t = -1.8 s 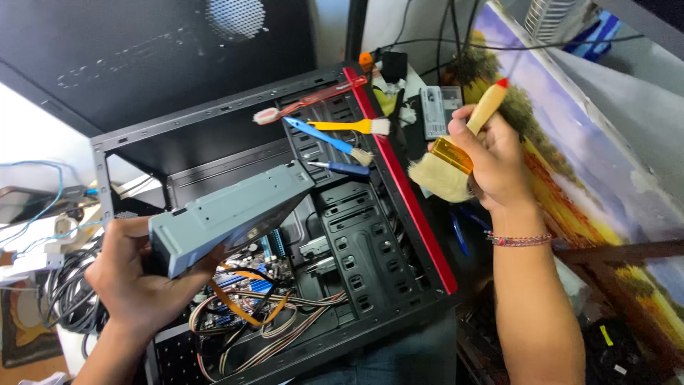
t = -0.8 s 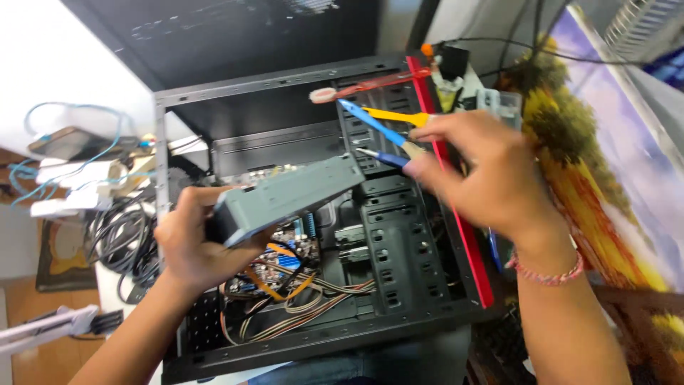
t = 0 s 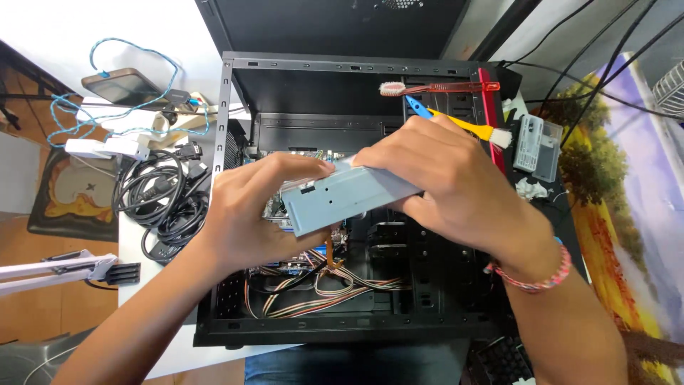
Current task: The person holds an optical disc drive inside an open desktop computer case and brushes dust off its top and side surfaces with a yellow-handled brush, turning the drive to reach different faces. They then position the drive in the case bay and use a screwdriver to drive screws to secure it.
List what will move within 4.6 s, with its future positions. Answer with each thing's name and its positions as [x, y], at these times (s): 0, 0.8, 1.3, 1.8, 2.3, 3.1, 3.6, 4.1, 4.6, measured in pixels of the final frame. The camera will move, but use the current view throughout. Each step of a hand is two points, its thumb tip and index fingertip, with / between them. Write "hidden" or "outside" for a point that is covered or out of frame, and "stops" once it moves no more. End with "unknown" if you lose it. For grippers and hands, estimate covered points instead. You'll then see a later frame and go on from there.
grey optical disc drive: [353, 195] [349, 188] [354, 187] [347, 191] [337, 209] [335, 207] [348, 203] [350, 202] [340, 202]
yellow-handled brush: [473, 129] [473, 129] [473, 129] [473, 129] [473, 129] [473, 129] [473, 129] [466, 116] [417, 143]
left hand: [335, 223]/[321, 174] [318, 204]/[341, 151] [338, 186]/[359, 153] [308, 221]/[305, 184] [314, 234]/[303, 203] [331, 229]/[314, 195] stops
right hand: [389, 194]/[364, 160] [389, 189]/[353, 168] [387, 185]/[359, 163] [376, 191]/[352, 164] [367, 207]/[340, 184] [363, 208]/[338, 184] [356, 220]/[350, 175] [467, 126]/[474, 117] [404, 150]/[417, 137]

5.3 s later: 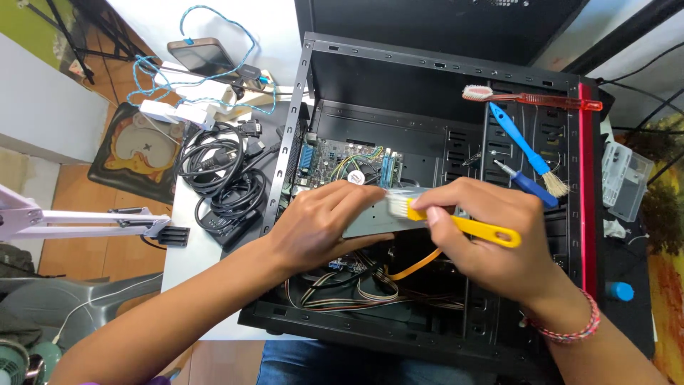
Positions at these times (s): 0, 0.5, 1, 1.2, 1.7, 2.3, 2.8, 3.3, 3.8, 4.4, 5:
grey optical disc drive: [381, 214] [392, 210] [395, 206] [398, 204] [397, 197] [392, 203] [396, 196] [396, 193] [394, 195] [396, 197] [394, 201]
yellow-handled brush: [451, 220] [470, 226] [437, 224] [440, 224] [447, 226] [451, 228] [448, 221] [435, 216] [427, 220] [432, 213] [447, 211]
left hand: [386, 237]/[379, 193] [386, 235]/[381, 190] [378, 242]/[374, 172] [368, 232]/[368, 186] [373, 231]/[371, 184] [340, 228]/[375, 190] [340, 228]/[370, 185] [340, 225]/[372, 183] [368, 230]/[372, 178] stops
right hand: [432, 207]/[422, 205] [436, 208]/[422, 180] [435, 215]/[410, 177] [430, 217]/[412, 173] [435, 213]/[418, 169] [406, 238]/[413, 179] [473, 210]/[434, 213] [427, 219]/[415, 207] [422, 221]/[408, 208] [429, 212]/[411, 205] [447, 207]/[426, 203]

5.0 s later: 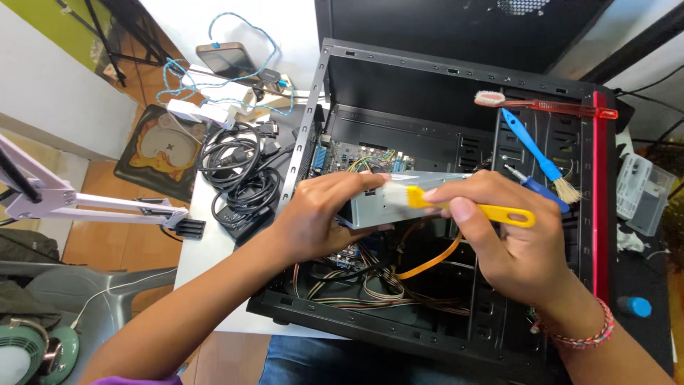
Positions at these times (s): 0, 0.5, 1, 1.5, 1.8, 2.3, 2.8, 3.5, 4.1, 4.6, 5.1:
yellow-handled brush: [457, 205] [446, 214] [436, 228] [449, 208] [463, 199] [468, 212] [454, 231] [457, 225] [503, 190] [525, 181] [523, 182]
left hand: [380, 230]/[384, 178] [374, 230]/[385, 178] [365, 231]/[384, 182] [371, 229]/[386, 181] [372, 228]/[385, 181] [373, 228]/[383, 179] [361, 229]/[380, 180] [368, 231]/[385, 181] [381, 230]/[384, 181] [381, 227]/[384, 178] [373, 225]/[384, 181]
right hand: [458, 201]/[437, 198] [444, 209]/[429, 203] [438, 229]/[418, 220] [450, 208]/[430, 200] [461, 195]/[443, 189] [464, 204]/[443, 206] [450, 230]/[432, 229] [452, 221]/[437, 223] [504, 180]/[485, 184] [525, 169]/[513, 175] [524, 170]/[512, 177]

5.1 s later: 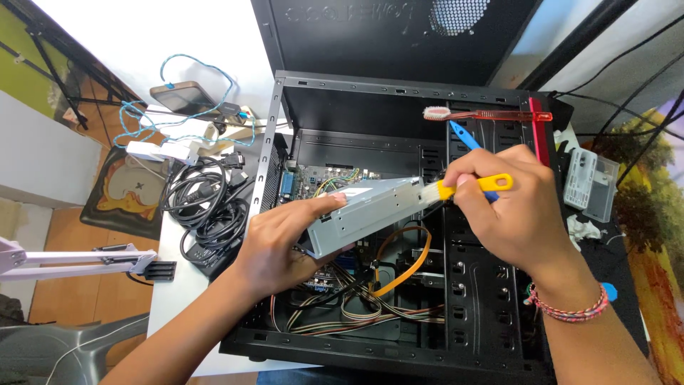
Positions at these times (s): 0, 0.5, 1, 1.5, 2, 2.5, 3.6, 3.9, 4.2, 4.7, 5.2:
grey optical disc drive: [363, 213] [356, 213] [359, 215] [376, 222] [410, 252] [437, 292] [477, 291] [479, 285] [479, 285] [479, 284] [474, 282]
yellow-handled brush: [462, 187] [500, 177] [474, 169] [460, 183] [462, 198] [506, 240] [555, 248] [562, 249] [558, 250] [492, 211] [480, 216]
left hand: [334, 244]/[337, 200] [326, 247]/[351, 214] [348, 254]/[363, 235] [360, 275]/[373, 258] [383, 311]/[398, 297] [393, 318]/[417, 311] [430, 294]/[455, 225] [413, 305]/[454, 221] [409, 293]/[438, 219] [404, 286]/[413, 223] [402, 286]/[397, 225]
right hand: [460, 176]/[452, 183] [480, 163]/[452, 157] [453, 151]/[431, 144] [422, 298]/[385, 157] [421, 326]/[386, 175] [450, 358]/[421, 220] [488, 356]/[471, 220] [486, 354]/[467, 214] [471, 302]/[482, 218] [504, 186]/[480, 206] [486, 207]/[476, 208]

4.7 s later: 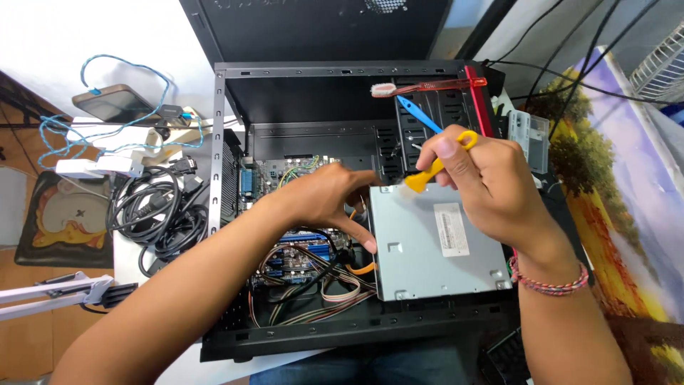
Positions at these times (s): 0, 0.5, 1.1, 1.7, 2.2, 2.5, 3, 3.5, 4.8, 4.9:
yellow-handled brush: [436, 166] [426, 172] [426, 172] [426, 175] [436, 169] [441, 166] [455, 165] [426, 175] [445, 172] [445, 169]
left hand: [371, 254]/[372, 195] [369, 255]/[357, 200] [370, 256]/[362, 196] [367, 258]/[373, 190] [368, 256]/[375, 192] [369, 256]/[373, 189] [369, 257]/[370, 189] [368, 257]/[367, 189] [368, 257]/[378, 189] [366, 255]/[377, 189]
right hand: [442, 140]/[425, 164] [429, 162]/[422, 166] [426, 169]/[423, 167] [428, 167]/[425, 173] [440, 153]/[432, 162] [441, 152]/[436, 160] [464, 146]/[449, 158] [430, 170]/[419, 173] [447, 160]/[441, 164] [444, 163]/[442, 162]

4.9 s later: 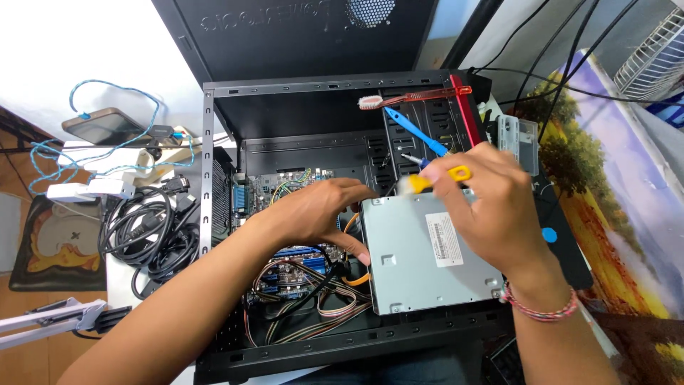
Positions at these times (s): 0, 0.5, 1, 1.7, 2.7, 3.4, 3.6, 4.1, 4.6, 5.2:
yellow-handled brush: [433, 180] [451, 183] [460, 180] [466, 183] [511, 178] [415, 205] [412, 220] [456, 200] [488, 201] [487, 203]
left hand: [362, 270]/[370, 202] [364, 268]/[380, 195] [366, 267]/[395, 192] [370, 274]/[395, 205] [371, 275]/[395, 204] [370, 274]/[384, 193] [368, 275]/[383, 196] [375, 271]/[391, 198] [391, 250]/[391, 213] [394, 250]/[400, 203]
right hand: [431, 174]/[430, 173] [454, 163]/[444, 174] [466, 156]/[460, 171] [470, 163]/[465, 174] [524, 149]/[503, 170] [410, 204]/[408, 205] [413, 212]/[404, 221] [462, 180]/[447, 196] [502, 187]/[479, 191] [501, 195]/[481, 194]

